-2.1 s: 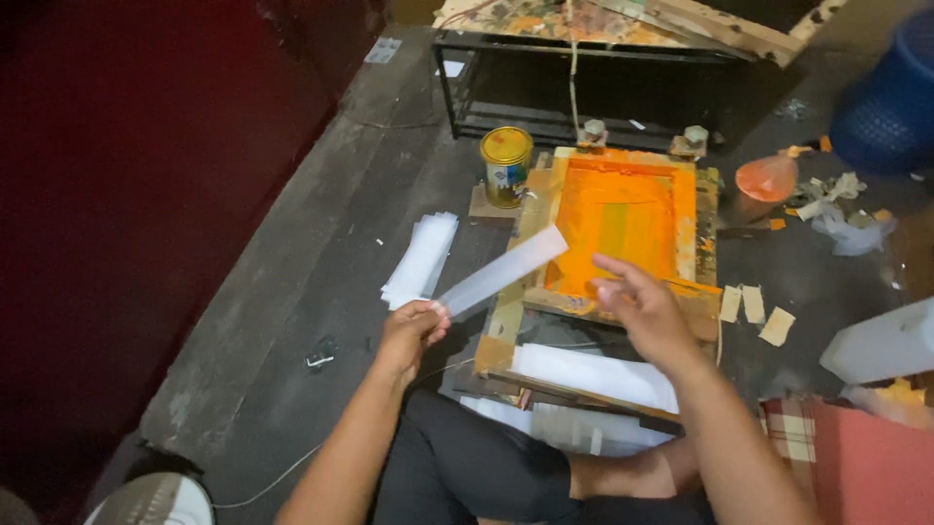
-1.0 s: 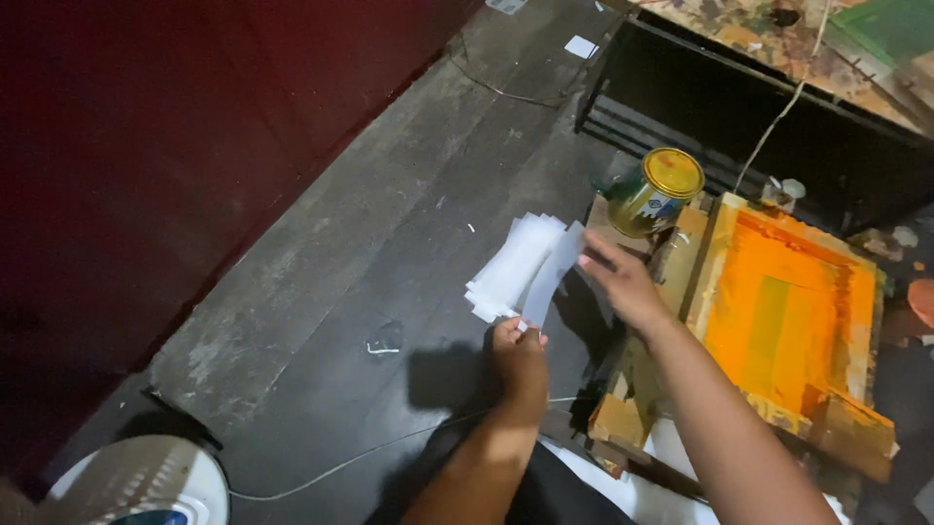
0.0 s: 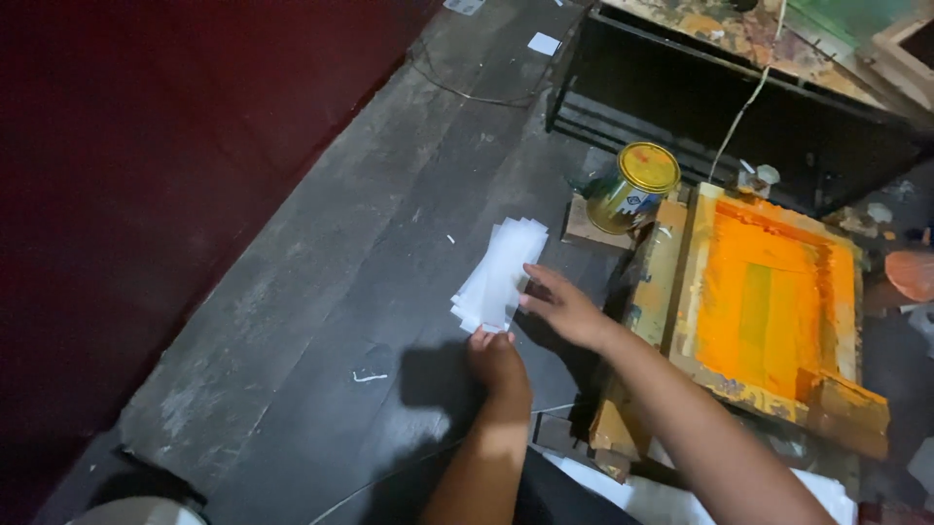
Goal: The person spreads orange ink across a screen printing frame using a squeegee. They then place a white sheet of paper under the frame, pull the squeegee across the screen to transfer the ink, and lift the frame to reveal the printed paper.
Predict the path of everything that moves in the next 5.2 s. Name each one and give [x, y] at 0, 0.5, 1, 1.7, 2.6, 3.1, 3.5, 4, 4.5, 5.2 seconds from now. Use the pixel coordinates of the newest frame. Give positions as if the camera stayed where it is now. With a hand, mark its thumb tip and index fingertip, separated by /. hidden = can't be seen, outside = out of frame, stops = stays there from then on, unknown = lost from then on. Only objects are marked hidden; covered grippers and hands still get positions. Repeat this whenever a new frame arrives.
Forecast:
left hand: [500, 330]/[482, 324] [497, 323]/[482, 316] [505, 328]/[472, 306] [684, 434]/[691, 408] [702, 485]/[706, 452] [701, 483]/[699, 451] [695, 471]/[694, 450] [675, 442]/[691, 439] [676, 444]/[683, 434] [694, 465]/[693, 432]
right hand: [521, 299]/[525, 265] [764, 361]/[757, 306] [902, 432]/[888, 379] [848, 492]/[833, 467] [789, 522]/[784, 484] [799, 522]/[792, 485] outside/[794, 492] [826, 499]/[837, 506] [809, 494]/[807, 488] [813, 494]/[807, 488]

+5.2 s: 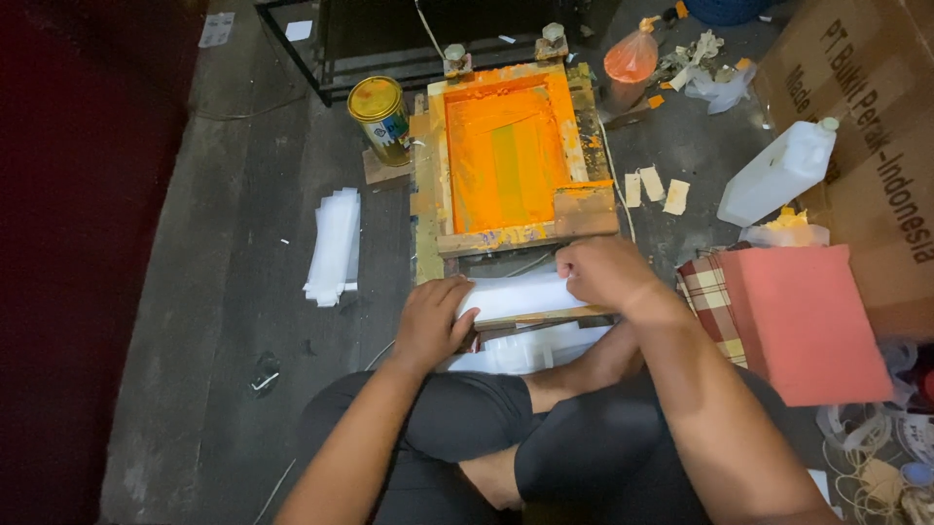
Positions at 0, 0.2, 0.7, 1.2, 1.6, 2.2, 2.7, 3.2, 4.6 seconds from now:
translucent white paper strip: [517, 295] [523, 292] [533, 221] [486, 276] [485, 278] [478, 287] [482, 275] [496, 272] [531, 236]
left hand: [476, 310]/[472, 287] [476, 311]/[472, 285] [474, 299]/[464, 271] [505, 303]/[505, 292] [482, 288]/[478, 275] [455, 271]/[453, 264] [440, 263]/[436, 260] [483, 288]/[477, 280] [497, 306]/[499, 299]
right hand: [574, 282]/[571, 280] [586, 274]/[585, 272] [572, 250]/[562, 241] [507, 291]/[503, 275] [512, 312]/[501, 291] [510, 322]/[501, 307] [513, 300]/[504, 296] [510, 287]/[498, 276] [543, 240]/[546, 209]

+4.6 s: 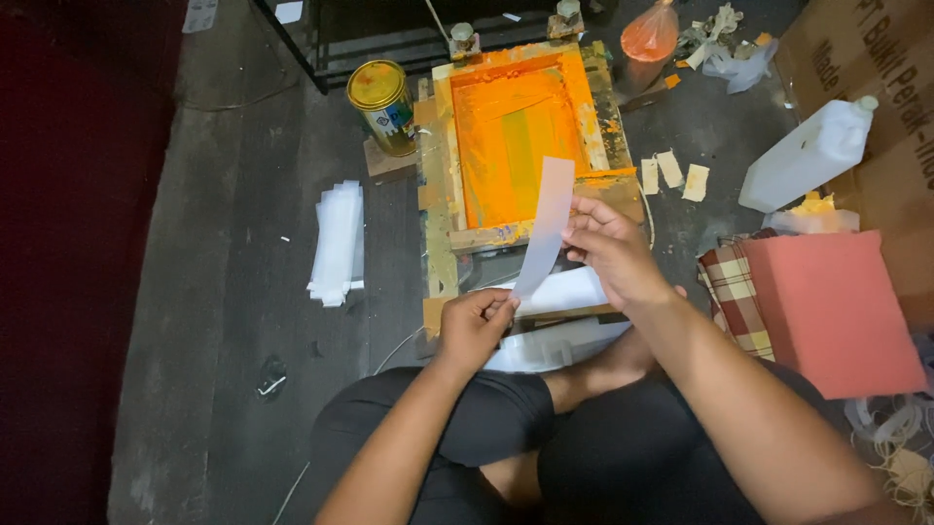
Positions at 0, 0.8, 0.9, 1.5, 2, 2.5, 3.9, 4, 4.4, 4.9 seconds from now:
translucent white paper strip: [549, 230] [554, 222] [553, 226] [547, 242] [520, 236] [471, 248] [445, 253] [433, 239] [386, 259] [487, 236]
wooden screen printing frame with orange ink: [522, 146] [522, 146] [522, 146] [522, 146] [522, 146] [520, 147] [523, 147] [523, 147] [520, 137] [516, 101]
wooden squeegee: [610, 191] [610, 191] [610, 191] [610, 191] [610, 191] [612, 197] [612, 194] [613, 193] [618, 172] [641, 89]
left hand: [514, 305]/[515, 297] [490, 282]/[486, 271] [488, 282]/[484, 272] [482, 286]/[478, 275] [461, 282]/[458, 271] [442, 280]/[438, 269] [429, 272]/[421, 267] [420, 272]/[413, 265] [386, 274]/[376, 269] [461, 267]/[457, 258]
right hand: [562, 234]/[564, 202] [580, 215]/[584, 210] [582, 215]/[587, 210] [580, 214]/[586, 206] [575, 230]/[592, 171] [572, 246]/[562, 218] [569, 238]/[564, 217] [569, 238]/[564, 215] [576, 223]/[573, 198] [574, 152]/[592, 102]

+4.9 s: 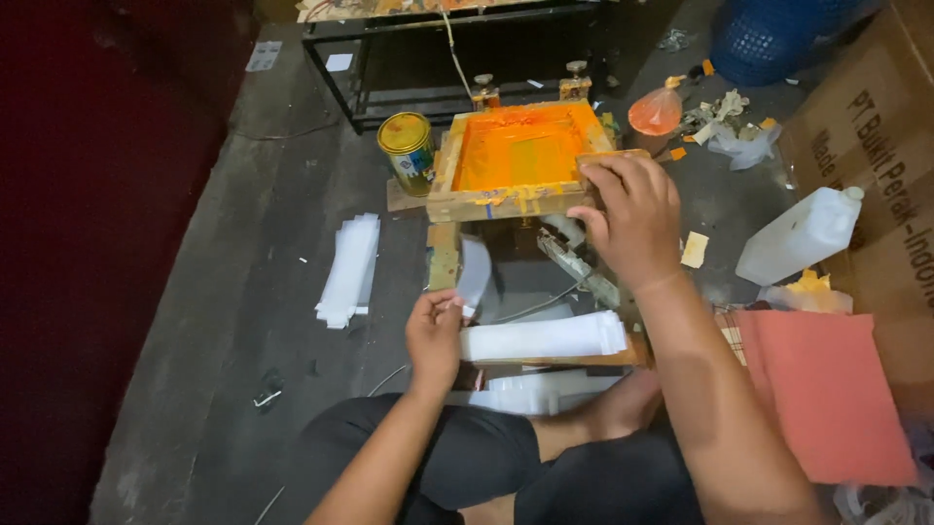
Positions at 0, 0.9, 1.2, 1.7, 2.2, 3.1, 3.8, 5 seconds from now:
translucent white paper strip: [474, 274] [523, 221] [517, 216] [512, 215] [515, 214] [480, 212] stops
wooden screen printing frame with orange ink: [521, 157] [516, 124] [516, 122] [514, 127] [507, 129] [519, 145] [520, 167] [525, 187]
wooden squeegee: [610, 162] [608, 92] [588, 84] [562, 97] [555, 99] [541, 133] [544, 180] [539, 219]
left hand: [456, 302]/[454, 293] [523, 283]/[513, 263] [529, 289]/[522, 264] [533, 306]/[523, 275] [531, 307]/[528, 275] [397, 230]/[416, 195] [444, 243]/[434, 226] [454, 271]/[444, 259]
right hand: [565, 208]/[584, 166] [568, 135]/[591, 131] [578, 131]/[584, 131] [579, 134]/[585, 135] [575, 136]/[583, 136] [576, 175]/[585, 169] [571, 232]/[574, 178] [578, 264]/[560, 228]

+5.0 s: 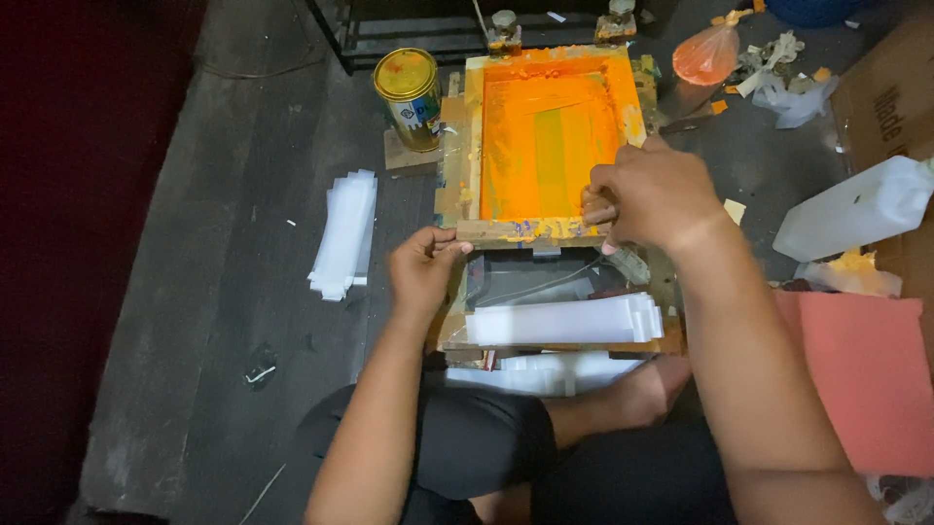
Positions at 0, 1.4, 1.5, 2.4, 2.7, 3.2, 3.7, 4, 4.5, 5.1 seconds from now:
wooden squeegee: [604, 206] [561, 158] [560, 156] [544, 207] [551, 236] [544, 238] [543, 241] [543, 241] [550, 155] [542, 162]
left hand: [465, 245]/[454, 231] [464, 268]/[460, 263] [462, 268]/[459, 265] [464, 278]/[464, 261] [451, 294]/[456, 265] [455, 302]/[460, 271] [459, 311]/[458, 275] [455, 314]/[458, 277] [453, 296]/[455, 258] [456, 295]/[457, 259]
right hand: [614, 244]/[595, 199] [578, 172]/[558, 151] [578, 167]/[556, 145] [551, 216]/[541, 204] [559, 246]/[546, 233] [565, 257]/[548, 235] [565, 259]/[545, 232] [557, 262]/[542, 233] [553, 160]/[555, 159] [550, 185]/[538, 163]

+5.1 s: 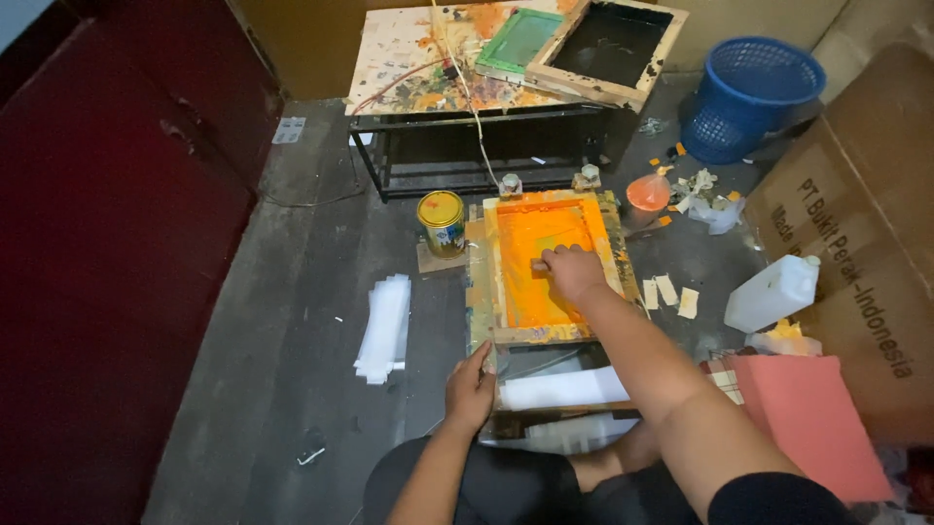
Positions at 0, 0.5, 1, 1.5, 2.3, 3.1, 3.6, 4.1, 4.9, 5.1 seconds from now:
wooden squeegee: [547, 265] [557, 316] [557, 323] [553, 274] [543, 267] [554, 321] [553, 299] [549, 244] [550, 303] [553, 320]
left hand: [489, 369]/[488, 340] [493, 379]/[493, 350] [501, 387]/[495, 355] [493, 372]/[488, 347] [488, 369]/[490, 343] [488, 390]/[491, 359] [490, 379]/[489, 355] [483, 361]/[486, 342] [477, 367]/[485, 347] [482, 372]/[484, 349]
right hand: [555, 281]/[544, 266] [565, 326]/[557, 311] [563, 335]/[561, 318] [552, 278]/[556, 276] [548, 282]/[545, 273] [562, 336]/[554, 320] [564, 309]/[555, 299] [555, 250]/[552, 247] [555, 309]/[550, 301] [557, 325]/[550, 316]

